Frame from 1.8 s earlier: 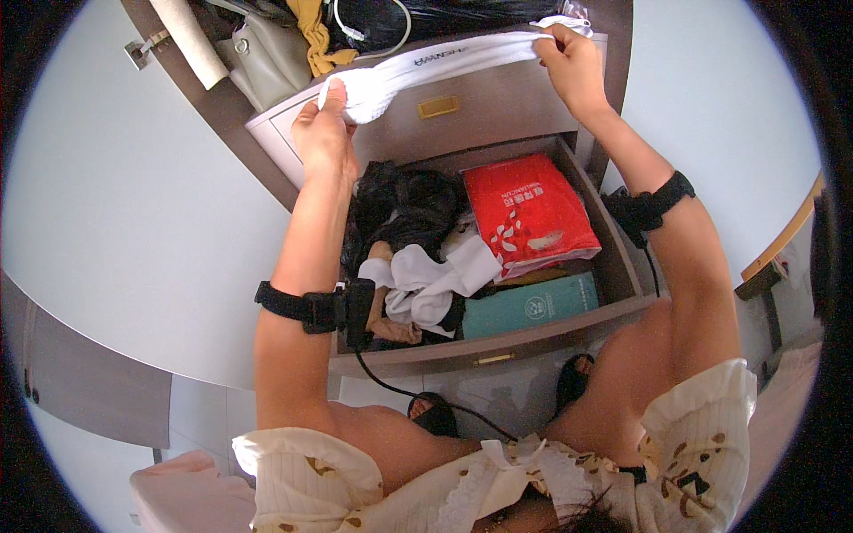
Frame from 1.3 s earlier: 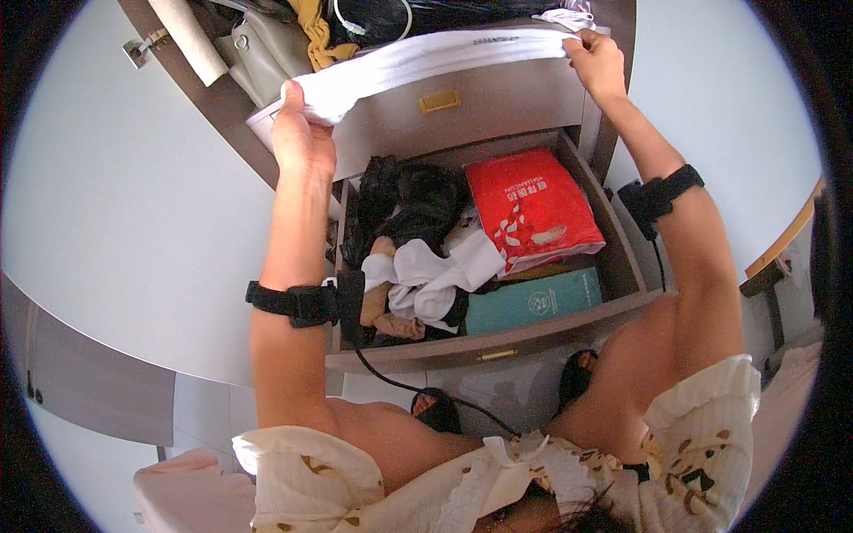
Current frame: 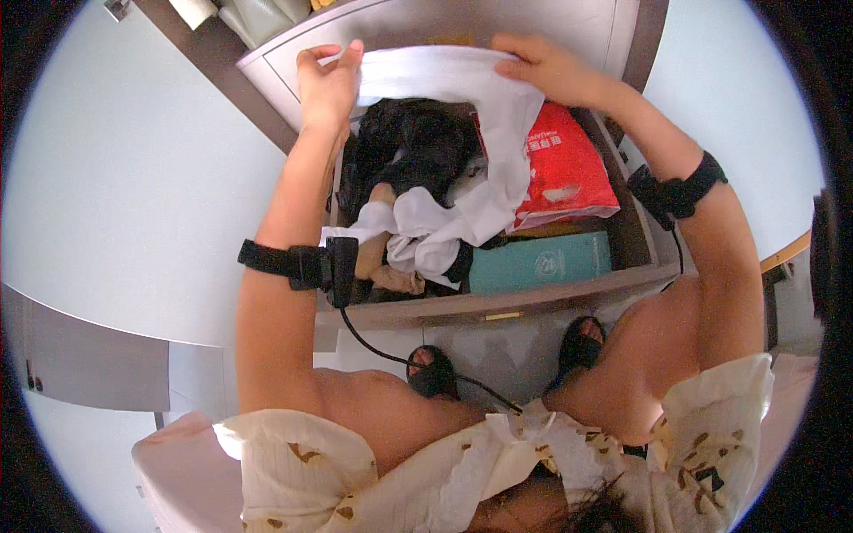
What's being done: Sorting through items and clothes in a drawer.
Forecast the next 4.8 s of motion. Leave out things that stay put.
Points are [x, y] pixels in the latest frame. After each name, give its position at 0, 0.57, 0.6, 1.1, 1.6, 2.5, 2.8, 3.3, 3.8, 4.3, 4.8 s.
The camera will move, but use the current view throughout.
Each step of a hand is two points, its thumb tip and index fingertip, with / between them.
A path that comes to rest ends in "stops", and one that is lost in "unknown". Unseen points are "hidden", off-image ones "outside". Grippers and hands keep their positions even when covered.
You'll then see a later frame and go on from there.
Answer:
white crew sock with black lettering: [504, 100] [543, 159] [543, 158] [542, 158] [542, 158] hidden hidden hidden hidden hidden hidden
white crew sock with black lettering: [460, 224] [460, 224] [460, 224] [460, 205] [430, 160] [544, 186] [541, 193] stops
white ribbed sock: [416, 213] [416, 213] [416, 213] [416, 213] [416, 213] [416, 213] [431, 214] [440, 187] [433, 174] [452, 169] [460, 160]
white ribbed sock: [367, 224] [367, 224] [367, 224] [367, 224] [367, 224] [367, 224] [367, 224] [367, 224] [367, 224] [407, 223] [401, 220]
left hand: [362, 41]/[336, 51] [453, 176]/[442, 172] [454, 189]/[443, 184] [461, 195]/[443, 176] [393, 65]/[405, 68] [443, 223]/[436, 195] [442, 238]/[425, 212] [439, 194]/[432, 189] [444, 150]/[453, 145] [381, 230]/[388, 216] [379, 243]/[385, 219]
right hand: [496, 72]/[494, 60] [533, 126]/[537, 119] [536, 132]/[539, 122] [473, 197]/[468, 176] [502, 142]/[488, 131] [545, 179]/[536, 146] [514, 164]/[508, 141] [479, 185]/[474, 152] [478, 126]/[476, 113] [485, 129]/[485, 102] [495, 135]/[479, 124]

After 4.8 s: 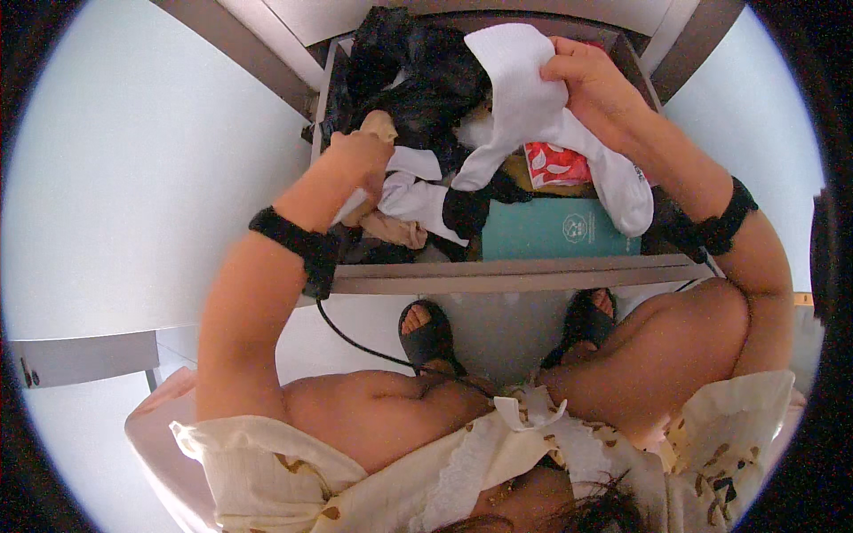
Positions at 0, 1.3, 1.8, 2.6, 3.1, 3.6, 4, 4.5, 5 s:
white ribbed sock: [517, 100] [546, 100] [546, 53] [507, 34] [510, 71] [506, 121] [524, 130] [381, 126] [324, 175]
white ribbed sock: [400, 163] [398, 129] [464, 66] [492, 81] [501, 112] [500, 146] [521, 166] [375, 130] [336, 165]
white sock with black logo: [417, 204] [417, 204] [417, 204] [417, 204] [417, 204] [417, 204] [417, 204] [417, 204] [472, 165]
left hand: [371, 190]/[379, 159] [417, 106]/[414, 97] outside outside outside outside [535, 74]/[510, 18] [367, 35]/[348, 25] [290, 91]/[268, 76]
right hand: [540, 70]/[516, 52] [559, 75]/[535, 63] outside [528, 37]/[521, 18] [520, 46]/[505, 32] [509, 45]/[496, 27] [540, 21]/[522, 23] [457, 193]/[432, 175] [495, 92]/[479, 51]

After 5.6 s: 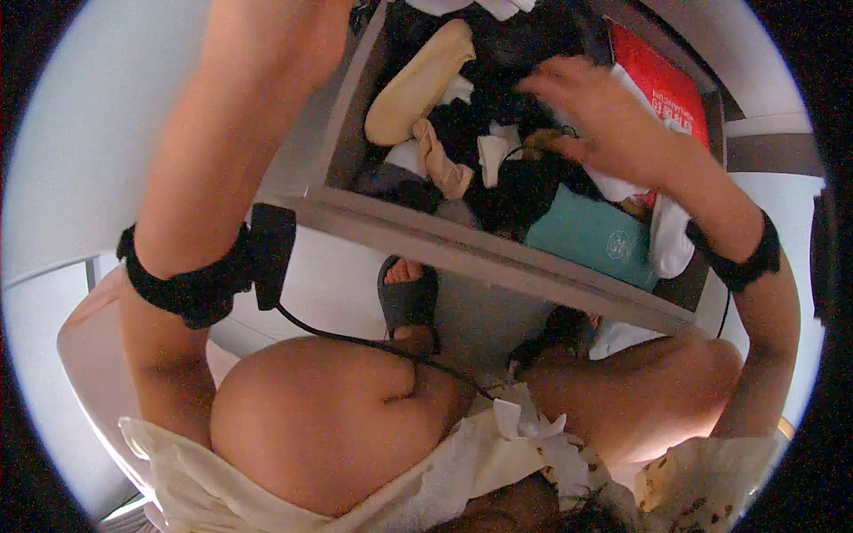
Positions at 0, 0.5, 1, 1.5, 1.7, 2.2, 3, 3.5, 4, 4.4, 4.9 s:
white crew sock with black lettering: [670, 233] [670, 233] [670, 233] [670, 233] [670, 233] [670, 233] [670, 233] [670, 233] [670, 233] [681, 166] [703, 136]
white ribbed sock: [486, 5] [484, 18] [487, 17] [446, 6] [441, 7] [437, 7] [452, 14] [510, 65] [475, 114] stops
white ribbed sock: [473, 7] [468, 30] [477, 29] [434, 14] [429, 15] [423, 15] [444, 35] [493, 90] [461, 123] stops
beige no-show sock: [418, 83] [418, 83] [531, 96] [501, 57] [587, 73] [430, 150] stops
crumpled tan stocking: [443, 163] [502, 174] hidden hidden hidden [537, 89] stops
cream ankle sock: [496, 153] [496, 153] [496, 153] [513, 91] [467, 26] hidden hidden hidden hidden hidden hidden
left hand: outside outside outside outside outside outside outside outside outside [563, 21]/[545, 11] [608, 62]/[592, 33]
right hand: [565, 134]/[532, 85] [549, 176]/[534, 169] [588, 92]/[589, 70] [532, 91]/[507, 56] [524, 34]/[509, 14] [543, 132]/[533, 123] [513, 151]/[512, 141] [534, 6]/[500, 18] [601, 64]/[601, 31] [666, 139]/[668, 114] [691, 116]/[691, 86]

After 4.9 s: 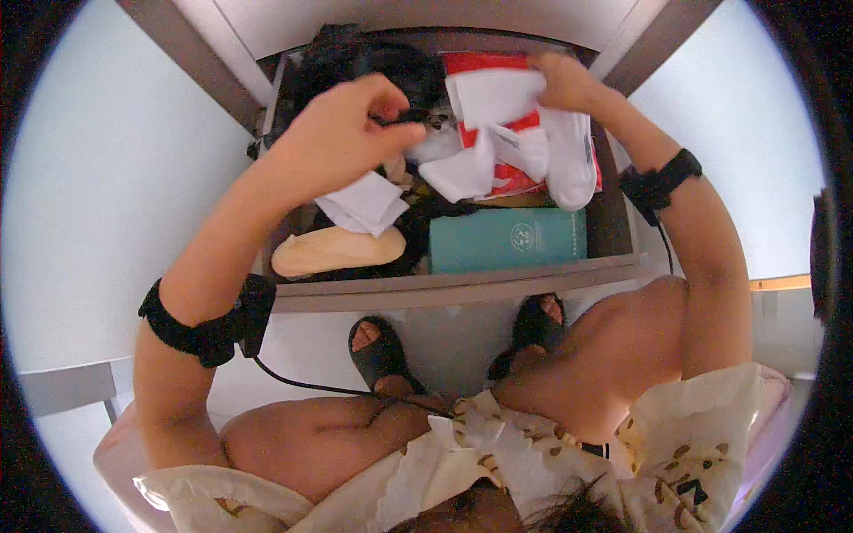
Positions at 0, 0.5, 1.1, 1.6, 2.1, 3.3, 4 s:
white crew sock with black lettering: [553, 113] [452, 106] [441, 154] [382, 201] stops
white sock with black logo: [480, 163] [480, 163] [480, 163] [490, 160] [394, 85] [402, 115] [391, 105]
red printed plastic bag: [513, 127] [513, 127] [513, 127] [513, 127] [513, 127] [492, 52] [487, 49]
green patterned sock: hidden hidden hidden hidden hidden [537, 108] [509, 113]
left hand: [413, 133]/[398, 110] [441, 40]/[432, 2] [438, 128]/[436, 113] [406, 156]/[381, 114] [407, 48]/[410, 34] [445, 52]/[425, 38] [437, 39]/[411, 33]
right hand: [542, 98]/[532, 70] [512, 42]/outside [457, 91]/[445, 35] [506, 127]/[494, 112] [556, 176]/[539, 129] [509, 155]/[497, 118] [507, 148]/[522, 123]

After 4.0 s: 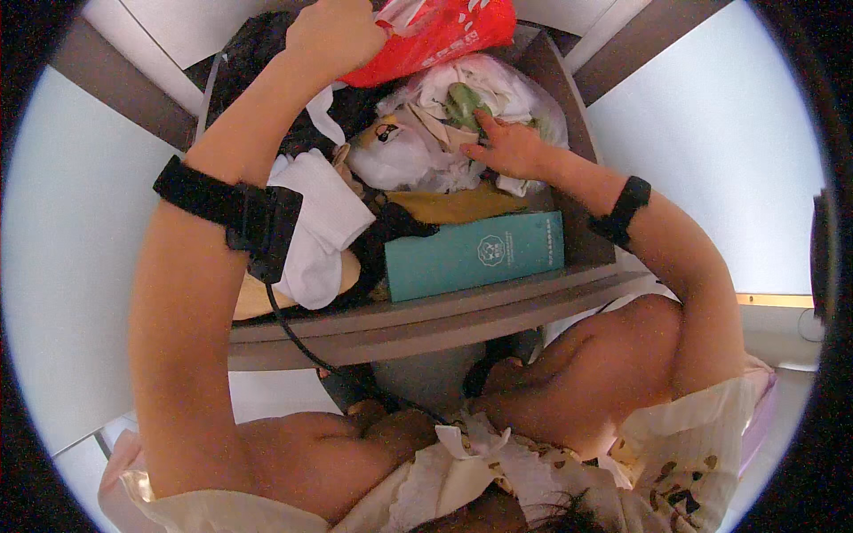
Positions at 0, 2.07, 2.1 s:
white sock with black logo: [324, 113] [402, 127] [402, 127]
red printed plastic bag: [440, 33] [489, 104] [489, 104]
left hand: [377, 27]/[346, 22] [472, 121]/[452, 46] [485, 124]/[468, 38]
right hand: [467, 148]/[485, 115] [702, 43]/[691, 22] [697, 40]/[679, 13]

